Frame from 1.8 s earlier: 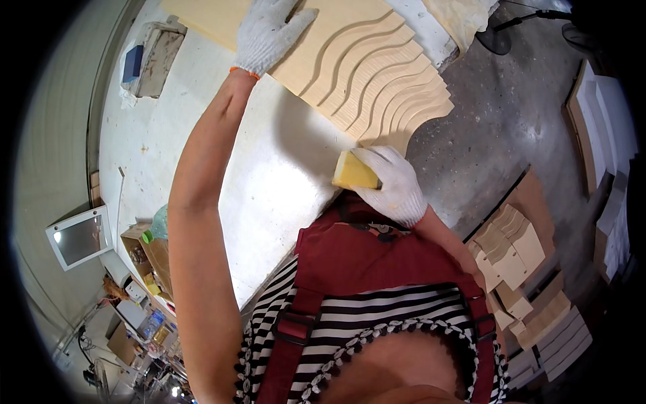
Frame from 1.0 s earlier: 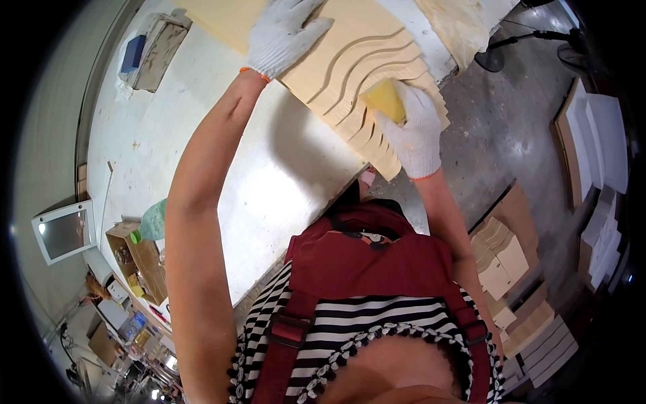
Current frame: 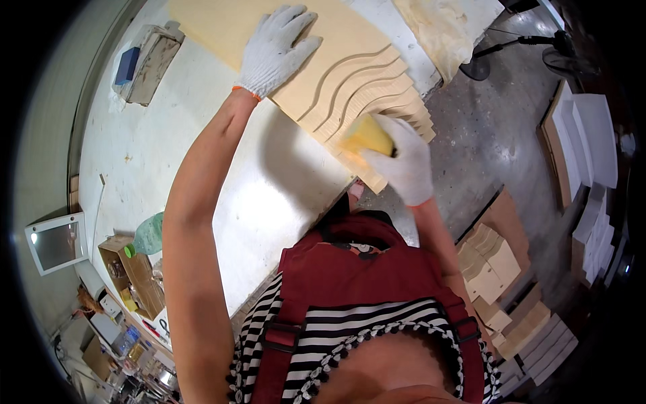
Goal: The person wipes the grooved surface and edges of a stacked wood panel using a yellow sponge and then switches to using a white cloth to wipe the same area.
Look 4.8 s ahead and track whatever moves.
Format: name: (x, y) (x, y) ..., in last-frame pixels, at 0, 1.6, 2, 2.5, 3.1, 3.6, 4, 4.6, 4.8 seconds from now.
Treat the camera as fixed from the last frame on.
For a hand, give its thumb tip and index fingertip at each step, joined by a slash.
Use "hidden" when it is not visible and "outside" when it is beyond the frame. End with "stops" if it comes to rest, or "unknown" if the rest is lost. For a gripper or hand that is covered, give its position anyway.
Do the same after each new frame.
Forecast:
yellow sponge: (368, 137) (345, 149) (343, 147) (362, 115) (352, 129) (366, 109) (352, 137) (373, 111) (353, 126)
right hand: (375, 141)/(387, 112) (349, 156)/(350, 122) (344, 159)/(340, 125) (368, 127)/(365, 93) (363, 138)/(351, 108) (374, 123)/(369, 89) (362, 147)/(350, 116) (372, 129)/(372, 95) (353, 140)/(354, 105)

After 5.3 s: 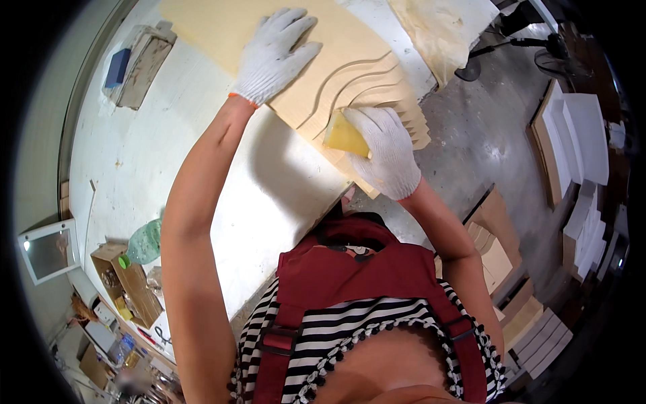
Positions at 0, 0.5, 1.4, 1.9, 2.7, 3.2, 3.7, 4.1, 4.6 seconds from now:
yellow sponge: (345, 135) (426, 77) (370, 101) (363, 114) (343, 164) (410, 66) (346, 110) (390, 76) (340, 147)
right hand: (352, 149)/(346, 113) (427, 88)/(438, 63) (373, 108)/(385, 81) (368, 120)/(378, 93) (344, 175)/(343, 141) (406, 69)/(420, 52) (342, 124)/(349, 91) (384, 88)/(395, 62) (342, 168)/(337, 132)

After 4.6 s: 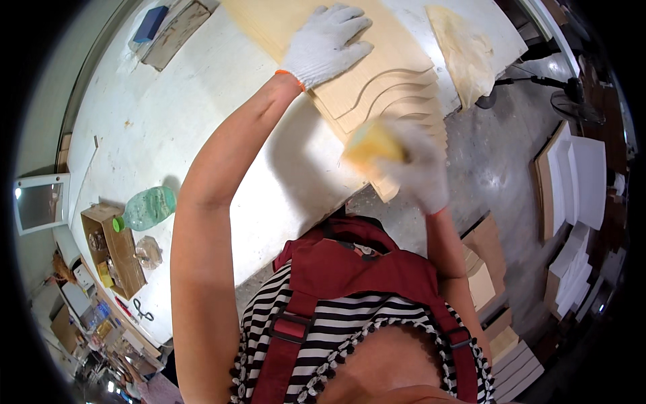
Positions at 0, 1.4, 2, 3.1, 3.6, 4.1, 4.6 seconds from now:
yellow sponge: (372, 145) (357, 107) (465, 79) (432, 73) (352, 130) (372, 95) (423, 85)
right hand: (371, 166)/(372, 130) (360, 124)/(355, 87) (464, 87)/(469, 64) (427, 78)/(446, 61) (350, 146)/(354, 108) (369, 107)/(382, 76) (418, 93)/(440, 70)

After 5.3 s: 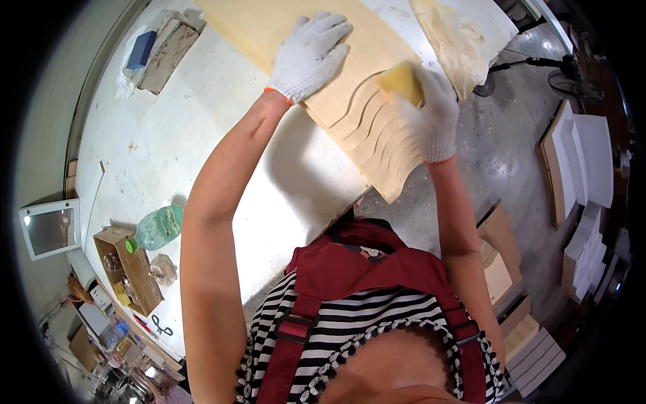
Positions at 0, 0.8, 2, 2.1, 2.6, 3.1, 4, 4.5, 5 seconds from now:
yellow sponge: (402, 84) (364, 123) (318, 150) (310, 178) (390, 93) (368, 95) (412, 74) (327, 173) (356, 106)
right hand: (398, 93)/(411, 65) (369, 131)/(371, 99) (318, 164)/(326, 126) (309, 193)/(310, 155) (386, 105)/(399, 78) (374, 101)/(389, 66) (406, 81)/(427, 60) (326, 181)/(329, 146) (348, 122)/(362, 87)

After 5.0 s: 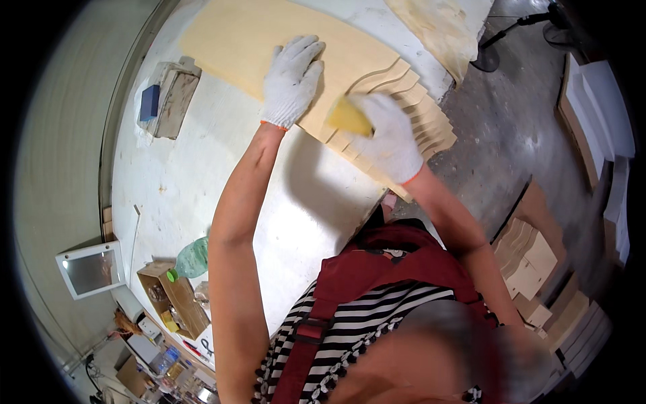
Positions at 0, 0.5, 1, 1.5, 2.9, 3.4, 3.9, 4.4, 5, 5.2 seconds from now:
yellow sponge: (348, 117) (399, 77) (374, 157) (402, 95) (451, 89) (454, 89) (431, 115) (433, 109) (429, 113) (403, 127)
right hand: (345, 134)/(349, 98) (393, 87)/(405, 61) (373, 171)/(381, 137) (399, 105)/(409, 79) (445, 100)/(462, 73) (449, 100)/(463, 74) (440, 119)/(449, 90) (431, 118)/(437, 91) (424, 120)/(439, 96) (406, 138)/(415, 109)

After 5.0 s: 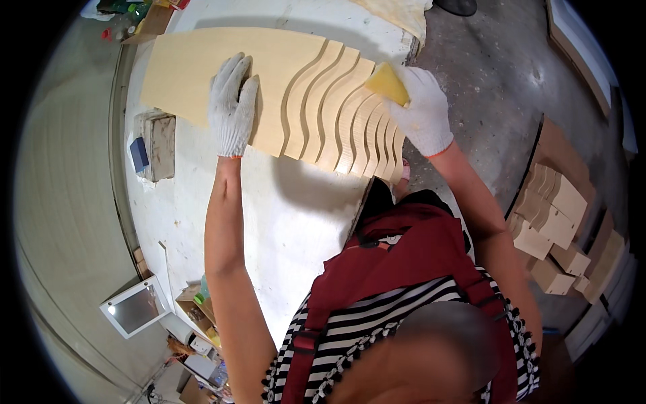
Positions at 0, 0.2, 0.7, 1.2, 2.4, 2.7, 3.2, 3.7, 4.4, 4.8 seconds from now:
yellow sponge: (388, 85) (364, 110) (374, 160) (355, 160) (370, 172) (431, 113) (411, 108) (427, 75) (421, 86) (427, 98)
right hand: (386, 94)/(392, 64) (370, 120)/(370, 87) (370, 175)/(371, 139) (364, 173)/(346, 145) (371, 187)/(366, 158) (425, 129)/(436, 99) (410, 121)/(414, 91) (429, 89)/(429, 60) (425, 96)/(424, 68) (433, 107)/(430, 78)

